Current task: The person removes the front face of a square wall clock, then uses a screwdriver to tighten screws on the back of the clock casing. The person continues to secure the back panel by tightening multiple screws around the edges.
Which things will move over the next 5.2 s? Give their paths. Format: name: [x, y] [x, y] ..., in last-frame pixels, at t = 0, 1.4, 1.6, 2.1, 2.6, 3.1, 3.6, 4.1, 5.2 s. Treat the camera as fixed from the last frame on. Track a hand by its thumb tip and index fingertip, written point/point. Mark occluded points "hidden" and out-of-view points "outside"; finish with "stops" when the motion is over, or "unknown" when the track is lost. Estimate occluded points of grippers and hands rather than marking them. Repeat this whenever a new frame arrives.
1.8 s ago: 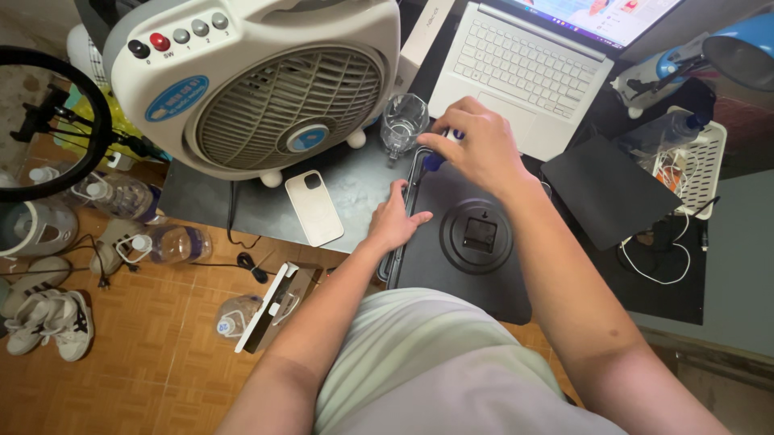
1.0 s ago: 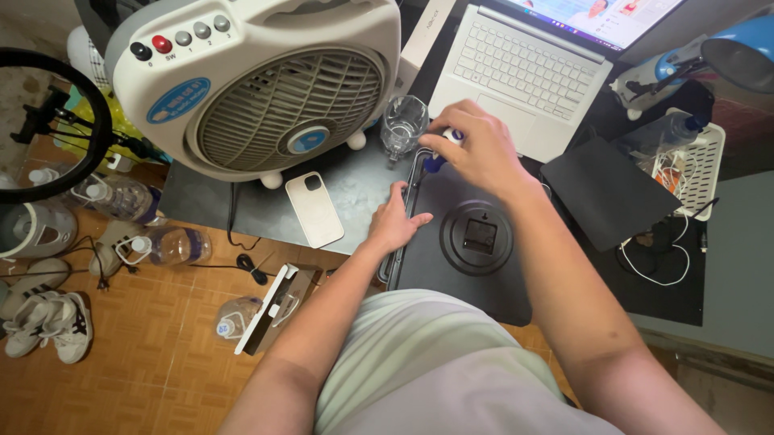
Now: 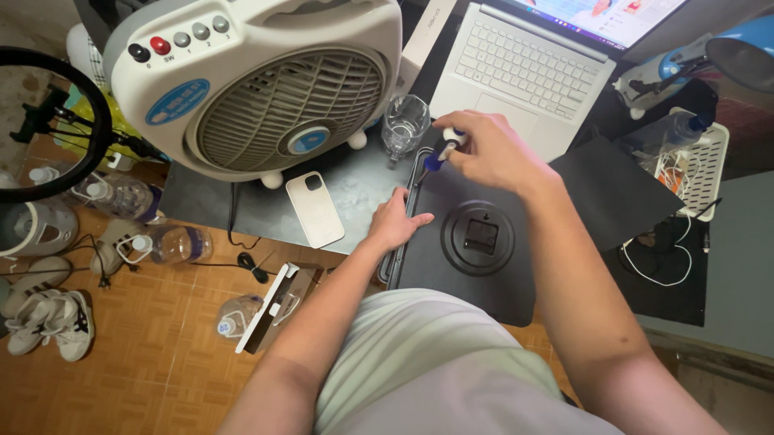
right hand: [447, 156]/[439, 129] [443, 128]/[445, 120] [454, 150]/[448, 125] [444, 141]/[447, 125] [437, 146]/[467, 143] [452, 156]/[447, 131] [436, 140]/[457, 127] [438, 139]/[474, 148] [441, 147]/[452, 128]

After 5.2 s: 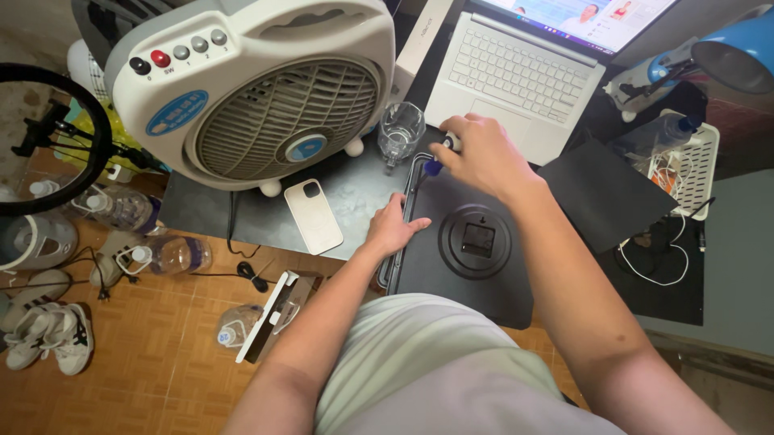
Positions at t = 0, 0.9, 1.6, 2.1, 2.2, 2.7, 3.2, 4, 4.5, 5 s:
blue and white screwdriver: [441, 155] [438, 159] [428, 156] [426, 155] [427, 154] [475, 133] [603, 193] [570, 242] [570, 238] [499, 204]
left hand: [429, 223]/[402, 198] [428, 224]/[401, 198] [428, 225]/[400, 197] [427, 224]/[401, 196] [427, 224]/[400, 197] [427, 221]/[400, 206] [422, 210]/[401, 201] [428, 202]/[407, 199] [415, 208]/[394, 201] [424, 270]/[387, 249]
right hand: [433, 150]/[443, 131] [433, 152]/[437, 138] [432, 160]/[426, 138] [424, 157]/[433, 134] [421, 157]/[433, 133] [485, 134]/[490, 105] [646, 156]/[630, 151] [556, 241]/[565, 242] [554, 238]/[566, 240] [484, 210]/[489, 206]

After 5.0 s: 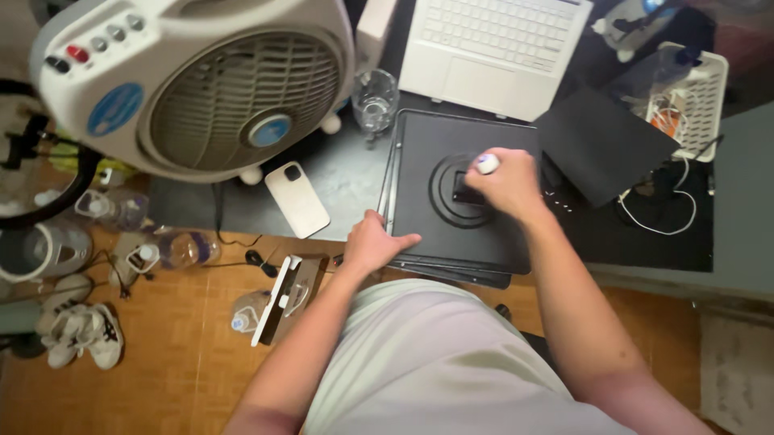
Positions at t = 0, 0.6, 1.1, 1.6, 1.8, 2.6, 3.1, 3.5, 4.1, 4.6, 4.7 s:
blue and white screwdriver: [487, 166] [406, 194] [401, 205] [401, 208] [401, 205] [401, 198] [398, 202] [401, 198] [399, 194] [407, 183] [412, 171]
left hand: [416, 240]/[379, 221] [419, 238]/[387, 241] [418, 241]/[390, 243] [408, 236]/[391, 242] [396, 225]/[400, 230] [394, 222]/[397, 222] stops
right hand: [472, 173]/[477, 169] [398, 208]/[404, 204] [396, 218]/[403, 210] [397, 220]/[402, 213] [398, 219]/[404, 211] [398, 213]/[401, 205] [392, 215]/[401, 207] [397, 215]/[400, 201] [397, 215]/[394, 195] [395, 200]/[404, 200] [398, 188]/[404, 184]

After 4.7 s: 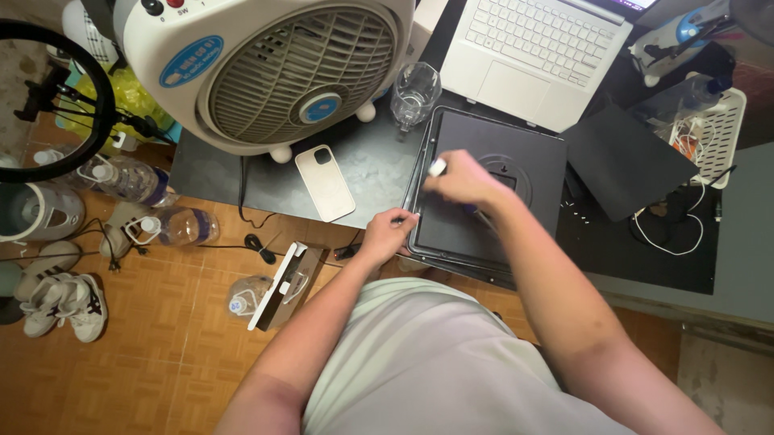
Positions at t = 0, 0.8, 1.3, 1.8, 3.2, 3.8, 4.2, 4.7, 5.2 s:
blue and white screwdriver: [440, 170] [453, 171] [450, 171] [451, 170] [438, 188] [431, 195] [454, 178] [451, 182] [445, 187]
right hand: [425, 186]/[430, 183] [454, 162]/[455, 143] [450, 163]/[450, 145] [451, 160]/[452, 144] [411, 198]/[423, 184] [419, 197]/[434, 188] [450, 165]/[459, 161] [445, 171]/[454, 167] [438, 185]/[444, 173]

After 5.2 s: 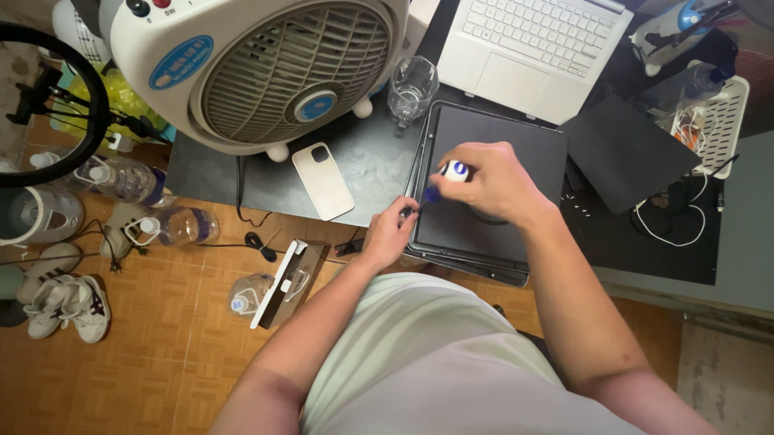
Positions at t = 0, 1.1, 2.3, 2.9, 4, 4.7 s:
blue and white screwdriver: [444, 182] [431, 187] [431, 189] [422, 179] [449, 180] [448, 177]
right hand: [437, 181]/[443, 168] [416, 185]/[431, 175] [412, 167]/[462, 176] [427, 188]/[412, 148] [448, 183]/[458, 158] [448, 179]/[454, 155]

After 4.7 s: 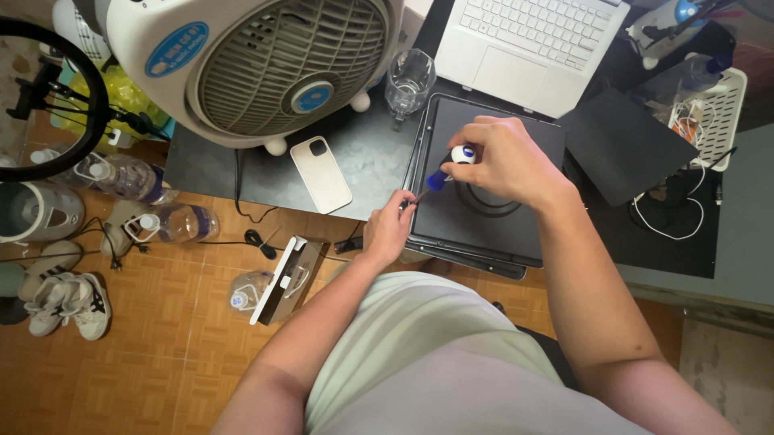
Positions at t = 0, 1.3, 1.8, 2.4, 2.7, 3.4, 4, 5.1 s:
blue and white screwdriver: [446, 170] [437, 168] [439, 166] [439, 159] [427, 163] [444, 164] [456, 151] [455, 163]
right hand: [446, 172]/[453, 149] [429, 171]/[440, 146] [429, 149]/[464, 147] [424, 145]/[440, 139] [422, 176]/[433, 159] [436, 177]/[458, 157] [453, 163]/[451, 146] [458, 180]/[447, 162]

